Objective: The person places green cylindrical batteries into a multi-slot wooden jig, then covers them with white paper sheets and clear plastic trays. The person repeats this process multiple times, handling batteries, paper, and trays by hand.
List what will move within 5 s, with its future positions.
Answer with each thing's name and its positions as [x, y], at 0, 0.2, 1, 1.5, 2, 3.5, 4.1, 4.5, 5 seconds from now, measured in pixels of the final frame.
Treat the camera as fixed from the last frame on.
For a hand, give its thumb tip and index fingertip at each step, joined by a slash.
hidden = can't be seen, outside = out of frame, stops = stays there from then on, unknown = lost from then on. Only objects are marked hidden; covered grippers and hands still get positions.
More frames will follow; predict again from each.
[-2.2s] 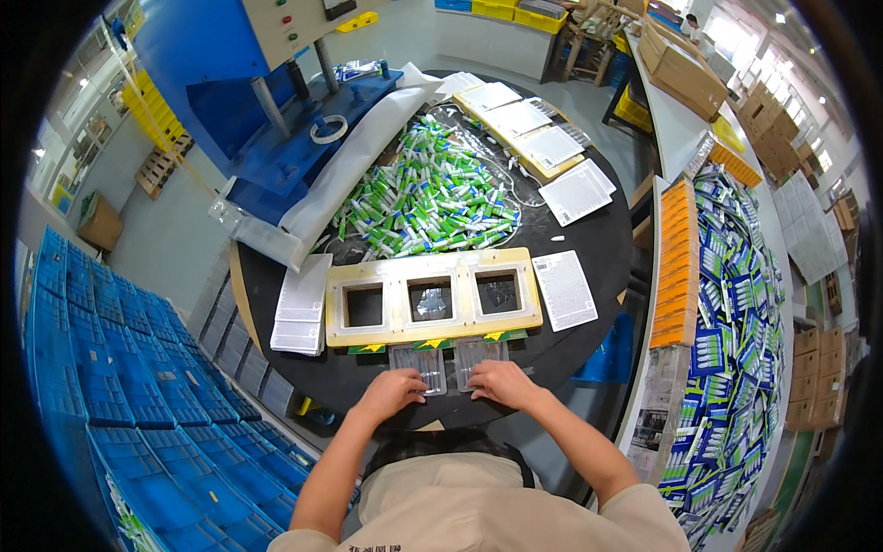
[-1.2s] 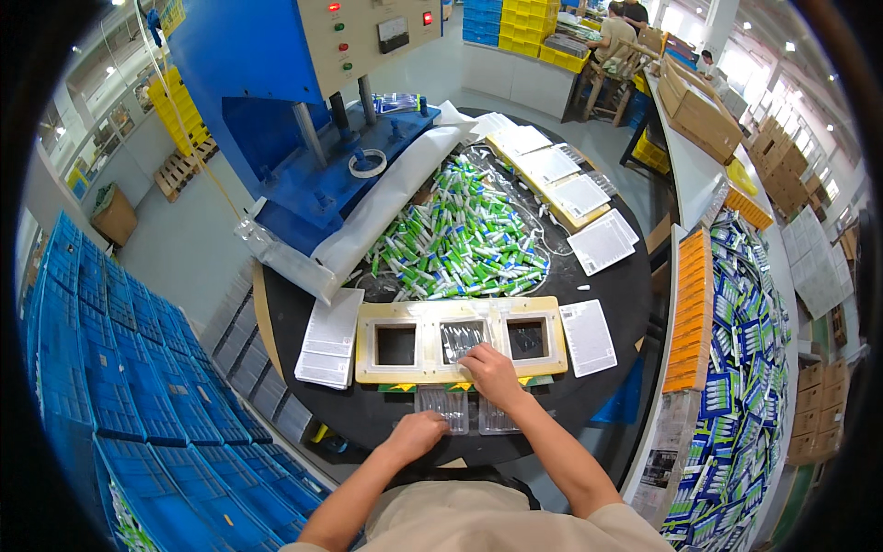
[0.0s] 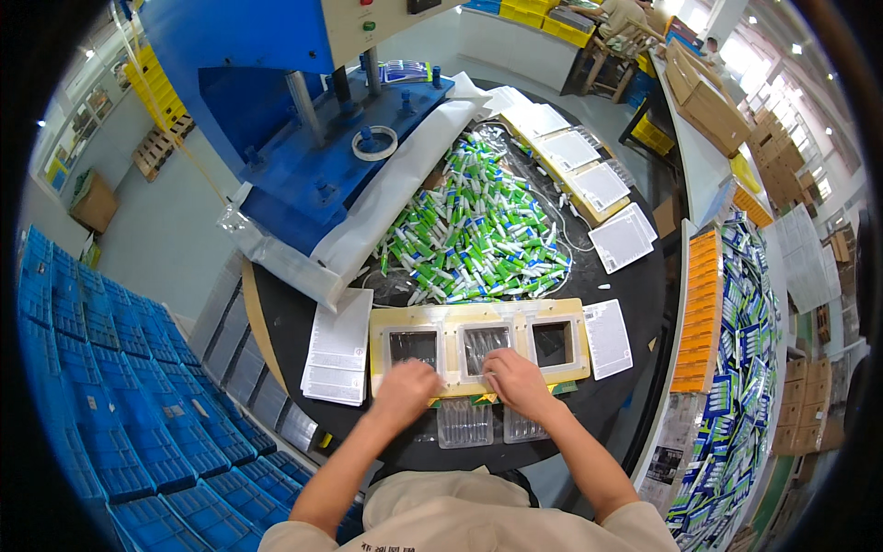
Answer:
clear plastic blister tray: [523, 421] [549, 339] stops
green and white tube: hidden hidden hidden [382, 312] [400, 347] stops
green and white tube: hidden hidden hidden [448, 279] [409, 347] stops
green and white tube: hidden hidden hidden hidden hidden [379, 350] [385, 366] [405, 361] [429, 344]
left hand: [440, 390]/[435, 384] [487, 413]/[489, 381] [422, 320]/[426, 303] [390, 321]/[391, 303] [407, 378]/[408, 361] [377, 364]/[387, 342] [391, 379]/[390, 361] [409, 387]/[410, 372] [448, 380]/[442, 362]
right hand: [491, 377]/[490, 370] [542, 372]/[542, 366] [548, 342]/[546, 335] [449, 285]/[449, 279] [418, 373]/[419, 358] [418, 306]/[413, 296] [444, 367]/[446, 358] [434, 348]/[438, 345] [443, 286]/[436, 274]

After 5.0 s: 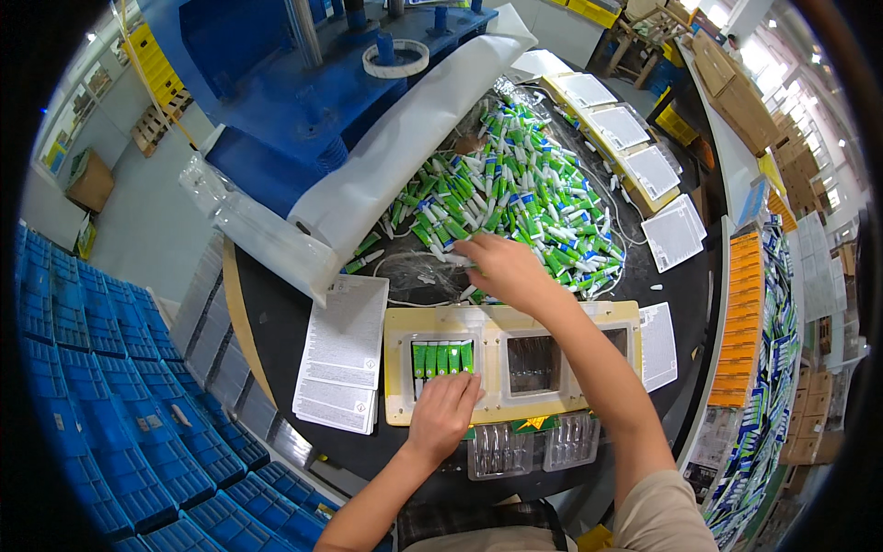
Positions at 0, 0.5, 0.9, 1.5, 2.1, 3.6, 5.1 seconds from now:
green and white tube: [458, 259] [512, 352] stops
green and white tube: hidden hidden hidden [458, 276] [542, 374] [524, 357] [524, 357]
green and white tube: hidden hidden hidden hidden [545, 278] [537, 357] [537, 357]
left hand: [481, 398]/[476, 376] [472, 398]/[465, 376] [467, 296]/[459, 286] [453, 283]/[445, 276] [527, 400]/[528, 390] [515, 386]/[518, 357] [517, 406]/[521, 386]
right hand: [478, 278]/[470, 263] [522, 387]/[512, 369] [520, 397]/[514, 386] [526, 397]/[516, 384] [546, 284]/[547, 271] [538, 352]/[545, 339] [578, 343]/[583, 329]

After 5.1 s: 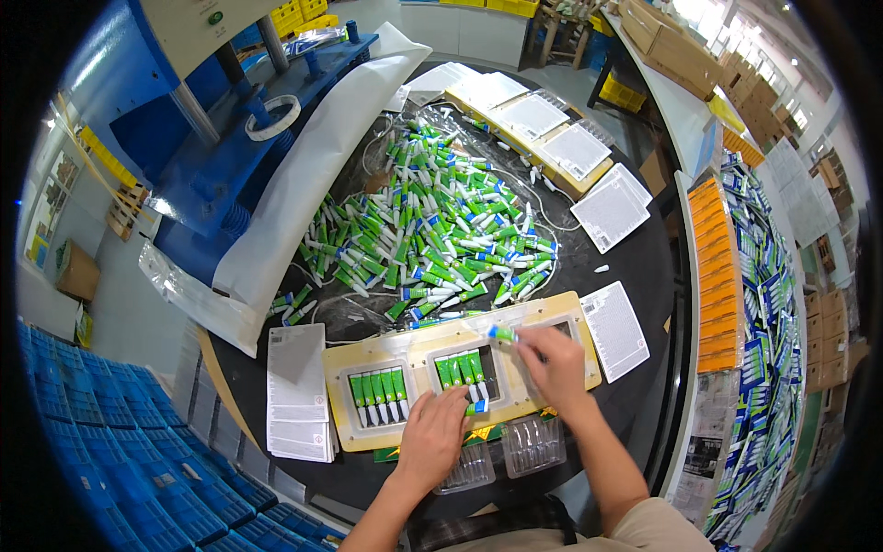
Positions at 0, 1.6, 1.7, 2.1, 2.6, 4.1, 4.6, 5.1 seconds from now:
green and white tube: [505, 335] [484, 369] stops
green and white tube: hidden [514, 281] [515, 280] [573, 353] [540, 348] [548, 349] stops
green and white tube: [473, 408] [499, 394] [501, 395] [502, 413] [514, 401] [560, 345] stops
green and white tube: hidden hidden hidden hidden hidden [522, 275] [564, 341] [559, 338]
green and white tube: hidden hidden hidden hidden hidden [482, 276] [495, 365] [559, 342]
left hand: [464, 420]/[463, 400] [485, 411]/[484, 392] [487, 411]/[483, 394] [481, 424]/[485, 409] [485, 417]/[480, 408] [493, 288]/[477, 289] [512, 354]/[516, 341] [566, 372]/[569, 359]
right hand: [514, 348]/[516, 333] [520, 291]/[510, 283] [519, 290]/[508, 280] [554, 364]/[559, 347] [523, 370]/[529, 359] [530, 280]/[533, 270] [563, 379]/[556, 361] [602, 390]/[597, 382]

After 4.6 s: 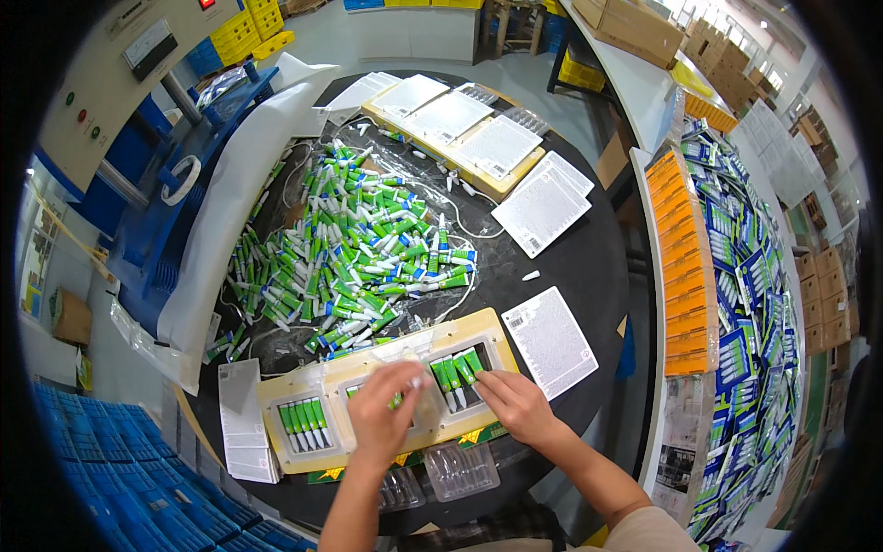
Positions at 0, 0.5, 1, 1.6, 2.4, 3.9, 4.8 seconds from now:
green and white tube: [404, 393] [484, 361] [479, 355] [479, 355] hidden hidden hidden
white printed backing card: [549, 342] [549, 342] [549, 342] [548, 340] [469, 383] [469, 377] [465, 392]
white printed backing card: [241, 406] [241, 406] [241, 406] [241, 406] [248, 411] [307, 423] [302, 436]
left hand: [420, 381]/[419, 370] [496, 392]/[495, 379] [508, 395]/[491, 374] [506, 409]/[489, 362] [289, 459]/[252, 427] [358, 467]/[341, 441] [360, 426]/[333, 385]
right hand: [490, 401]/[479, 383] [542, 408]/[534, 401] [556, 382]/[559, 367] [553, 357]/[583, 336] [491, 392]/[510, 358] [486, 376]/[502, 350] [385, 411]/[375, 383]

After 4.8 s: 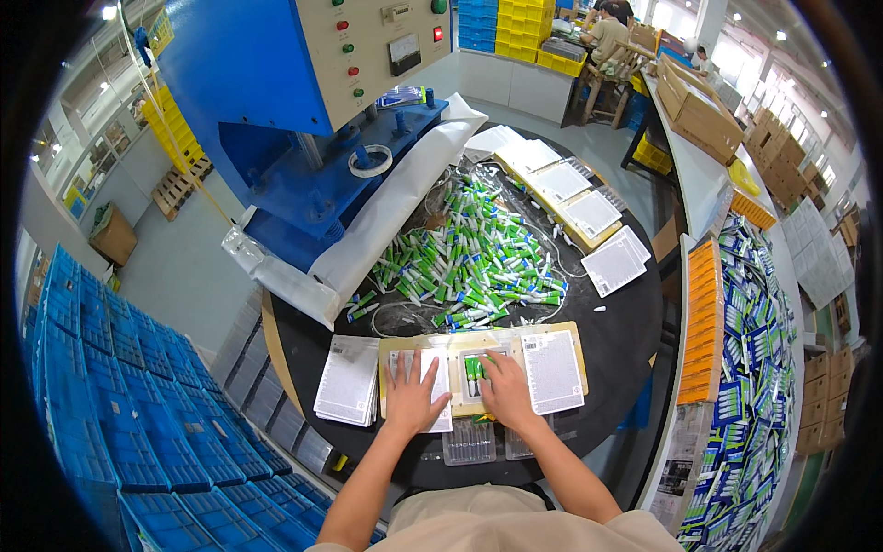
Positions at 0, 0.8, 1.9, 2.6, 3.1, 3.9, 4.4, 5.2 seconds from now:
white printed backing card: hidden hidden outside outside hidden [591, 357] [621, 350] [501, 366]
stack of white printed cards: hidden hidden outside outside hidden [594, 361] [601, 360] [601, 360]
left hand: [447, 395]/[435, 358] [444, 375]/[446, 345] outside outside [585, 507]/[596, 503] [442, 430]/[439, 422] [440, 436]/[437, 429] [499, 424]/[489, 396]
right hand: [480, 382]/[480, 358] outside outside outside unknown

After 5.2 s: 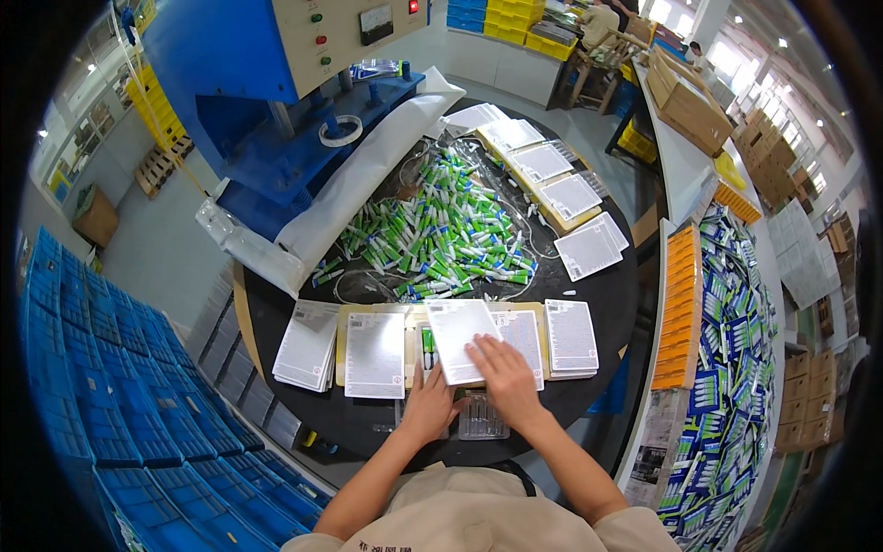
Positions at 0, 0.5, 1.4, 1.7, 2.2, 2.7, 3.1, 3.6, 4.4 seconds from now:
white printed backing card: [519, 345] [519, 345] [519, 345] [519, 345] [461, 362] [309, 303] hidden hidden hidden
white printed backing card: [375, 355] [375, 355] [375, 355] [375, 355] [334, 330] hidden hidden hidden hidden
white printed backing card: [465, 339] [446, 356] [442, 352] [442, 352] [393, 347] [311, 255] hidden hidden hidden
stack of white printed cards: [571, 338] [571, 338] [571, 338] [571, 338] [540, 361] [359, 380] [285, 306] [277, 292] [277, 292]
sealed blister pack with white back: [571, 196] [571, 196] [571, 196] [571, 196] [571, 196] [571, 196] [571, 196] [571, 196] [344, 306]
sealed blister pack with white back: [542, 161] [542, 161] [542, 161] [542, 161] [542, 161] [542, 161] [542, 161] [542, 161] [440, 318]
sealed blister pack with white back: [513, 134] [513, 134] [513, 134] [513, 134] [513, 134] [513, 134] [545, 327] [505, 351] [457, 322]
left hand: [465, 401]/[455, 371] [390, 398]/[386, 386] [404, 383]/[390, 351] [317, 387]/[315, 374] [314, 475]/[323, 467] [350, 456]/[373, 447] [275, 386]/[289, 373] [346, 383]/[331, 370] [338, 330]/[337, 319]
right hand: [489, 373]/[472, 345] [451, 394]/[443, 370] [419, 368]/[428, 330] [610, 312]/[619, 300] [593, 387]/[592, 393] [606, 350]/[606, 347] [528, 379]/[539, 341] [495, 393]/[484, 362] [441, 365]/[443, 349]

